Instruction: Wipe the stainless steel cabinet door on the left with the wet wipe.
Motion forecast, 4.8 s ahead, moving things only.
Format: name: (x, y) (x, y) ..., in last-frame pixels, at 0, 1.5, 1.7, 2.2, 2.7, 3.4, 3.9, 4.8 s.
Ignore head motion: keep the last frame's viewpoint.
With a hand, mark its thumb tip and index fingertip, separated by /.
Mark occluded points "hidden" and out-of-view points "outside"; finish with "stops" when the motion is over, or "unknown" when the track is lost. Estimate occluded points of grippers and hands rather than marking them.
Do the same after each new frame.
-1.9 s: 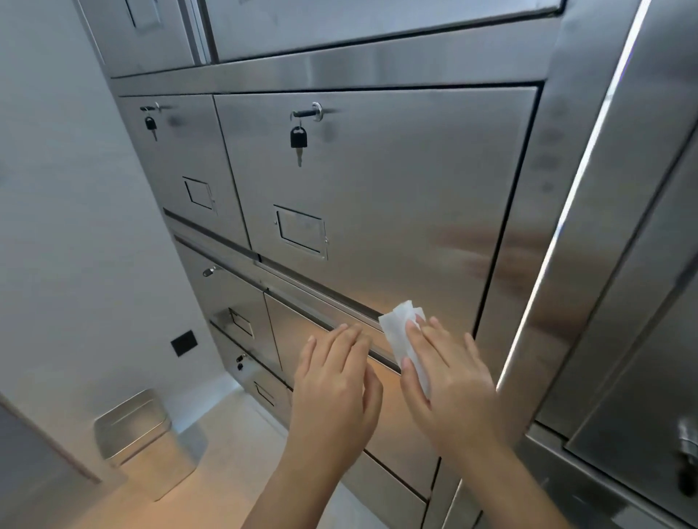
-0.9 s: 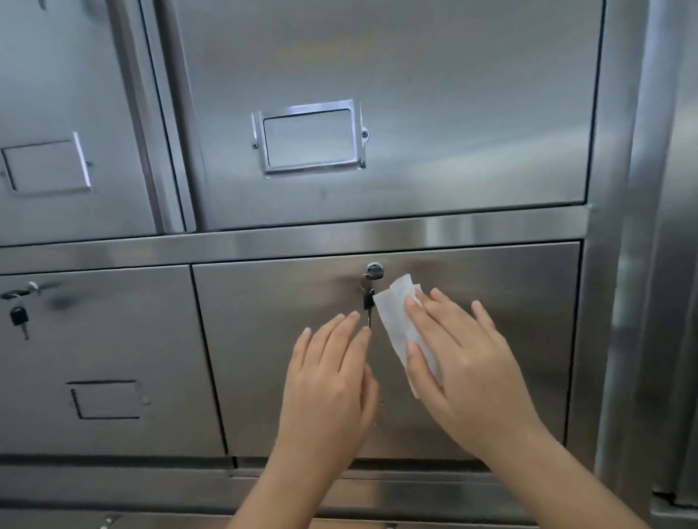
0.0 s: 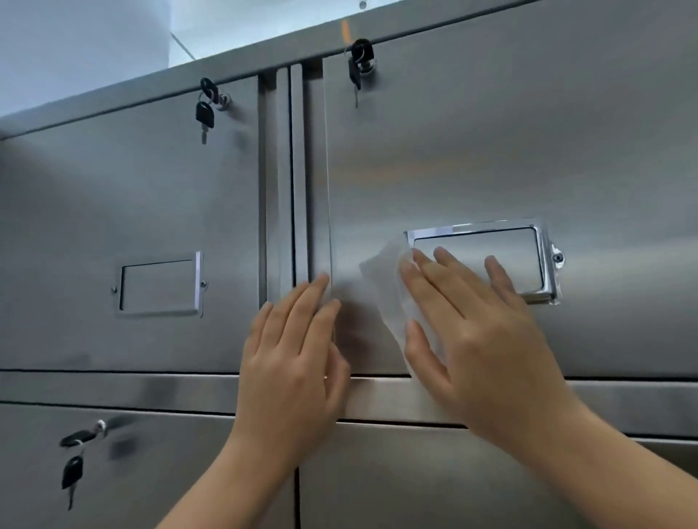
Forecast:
white wet wipe: (389, 289) (314, 187) (311, 180) (317, 132) (327, 90) (322, 95) (318, 90) (311, 174)
left hand: (326, 337)/(330, 304) (281, 231)/(291, 198) (283, 232)/(291, 194) (284, 210)/(288, 171) (287, 216)/(289, 176) (282, 228)/(285, 186) (281, 238)/(283, 195) (276, 257)/(279, 212)
right hand: (420, 313)/(413, 261) (340, 206)/(325, 177) (316, 220)/(315, 160) (320, 177)/(319, 118) (315, 127)/(323, 81) (303, 137)/(322, 82) (301, 125)/(318, 68) (294, 213)/(312, 153)

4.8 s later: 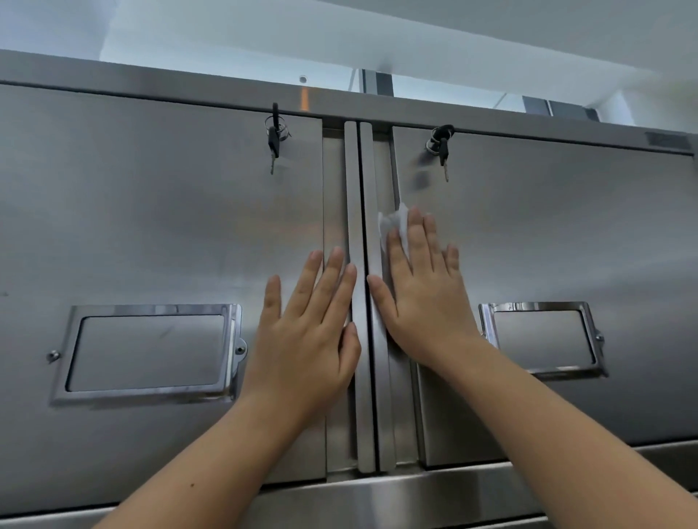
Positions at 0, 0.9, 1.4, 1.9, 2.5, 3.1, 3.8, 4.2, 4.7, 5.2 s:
white wet wipe: (394, 232) (403, 295) (407, 338) (413, 396) (416, 416) (416, 423) (388, 394) (385, 394) (374, 384) (374, 385)
left hand: (348, 320)/(343, 266) (347, 383)/(342, 317) (350, 397)/(343, 329) (350, 397)/(344, 329) (350, 397)/(345, 329) (348, 395)/(343, 328) (336, 392)/(325, 323) (338, 391)/(325, 323) (332, 393)/(326, 327) (336, 403)/(334, 336)
right hand: (370, 271)/(391, 211) (377, 339)/(402, 278) (376, 389)/(408, 324) (384, 452)/(411, 380) (385, 477)/(412, 402) (392, 485)/(424, 410) (369, 444)/(396, 369) (361, 447)/(393, 370) (351, 442)/(377, 367) (347, 450)/(377, 369)

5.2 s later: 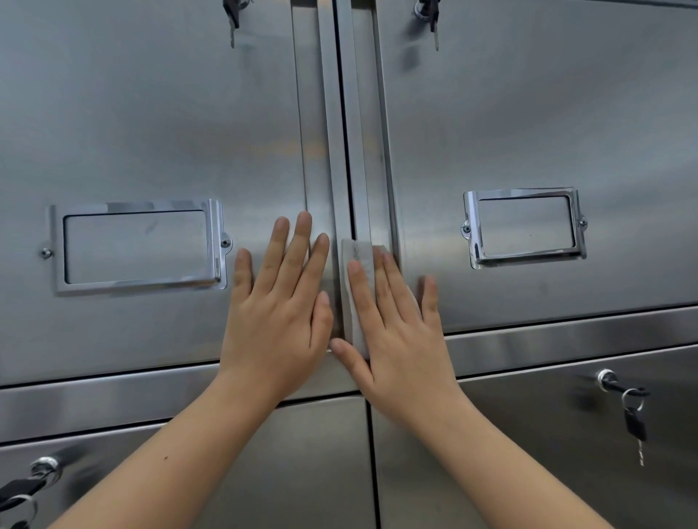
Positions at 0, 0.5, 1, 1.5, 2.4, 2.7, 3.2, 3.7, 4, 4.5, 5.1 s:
white wet wipe: (358, 273) (357, 266) (357, 252) (356, 246) (357, 253) (353, 166) (342, 58) outside (339, 25) (339, 38) (340, 44)
left hand: (321, 287)/(317, 229) (319, 285)/(314, 229) (318, 285)/(314, 226) (319, 285)/(314, 228) (314, 274)/(310, 215) (308, 201)/(302, 150) (297, 148)/(287, 99) (296, 154)/(286, 104) stops
right hand: (334, 326)/(361, 259) (332, 323)/(358, 254) (327, 311)/(357, 241) (331, 299)/(354, 233) (335, 308)/(359, 245) (324, 227)/(352, 156) (314, 115)/(332, 38) (308, 50)/outside (309, 84)/(331, 5) (310, 98)/(330, 17) (311, 103)/(334, 23)

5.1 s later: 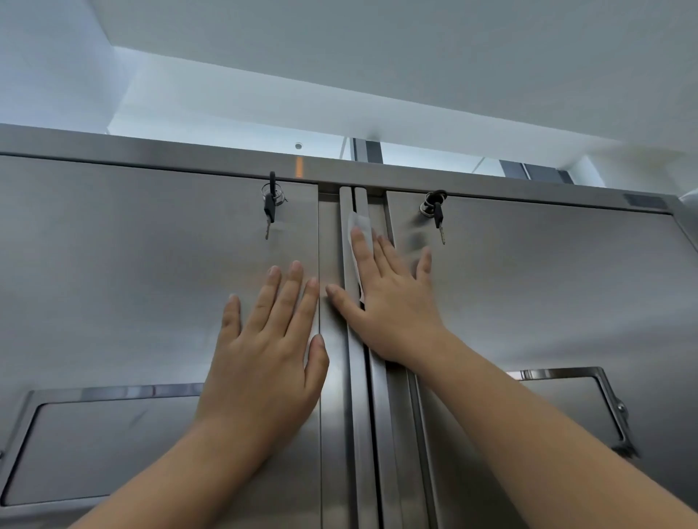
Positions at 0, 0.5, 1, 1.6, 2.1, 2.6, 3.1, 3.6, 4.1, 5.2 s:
white wet wipe: (360, 235) (360, 222) (357, 201) (365, 283) (378, 399) (381, 476) outside outside outside outside
left hand: (315, 334)/(307, 285) (314, 333)/(305, 284) (315, 335)/(306, 286) (320, 378)/(305, 316) (324, 438)/(313, 362) (321, 492)/(313, 404) (316, 510)/(312, 417) (294, 520)/(300, 428) outside/(281, 442) outside/(272, 448)
right hand: (330, 280)/(355, 218) (328, 262)/(354, 207) (328, 235)/(352, 186) (339, 330)/(362, 262) (350, 470)/(379, 379) outside/(382, 452) outside outside outside outside

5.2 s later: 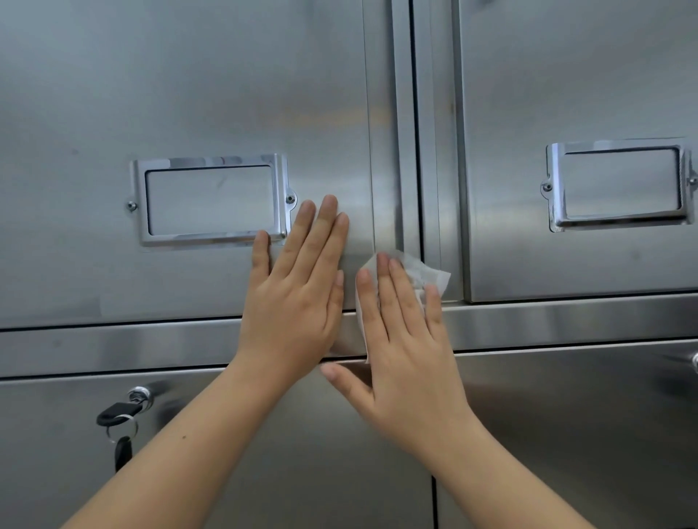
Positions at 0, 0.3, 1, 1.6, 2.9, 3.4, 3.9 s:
white wet wipe: (399, 287) (402, 267) (399, 282) (397, 270) (375, 128) (373, 157) (386, 313)
left hand: (332, 262)/(332, 210) (328, 263)/(332, 210) (330, 265)/(333, 212) (328, 263)/(318, 208) (308, 135)/(308, 83) (315, 137)/(316, 85) (332, 224)/(326, 166)
right hand: (323, 343)/(371, 269) (327, 326)/(369, 244) (322, 350)/(364, 267) (322, 331)/(364, 250) (311, 197)/(355, 96) (305, 219)/(353, 124) (321, 387)/(368, 303)

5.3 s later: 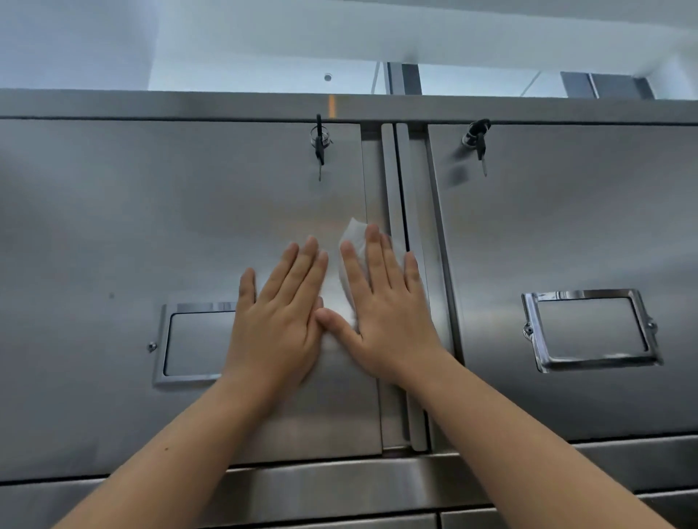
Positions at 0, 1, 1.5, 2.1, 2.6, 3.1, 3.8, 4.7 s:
white wet wipe: (362, 253) (360, 200) (359, 152) (358, 150) (364, 201) (367, 272) (386, 387) (393, 453)
left hand: (318, 296)/(320, 251) (306, 283)/(307, 239) (308, 285)/(310, 241) (308, 285)/(309, 241) (307, 287)/(306, 243) (310, 334)/(302, 281) (310, 401)/(301, 339) (313, 459)/(305, 390)
right hand: (318, 306)/(349, 231) (315, 245)/(345, 175) (318, 185)/(345, 131) (317, 185)/(344, 126) (318, 244)/(346, 177) (324, 322)/(351, 248) (330, 432)/(361, 354) (337, 508)/(374, 420)

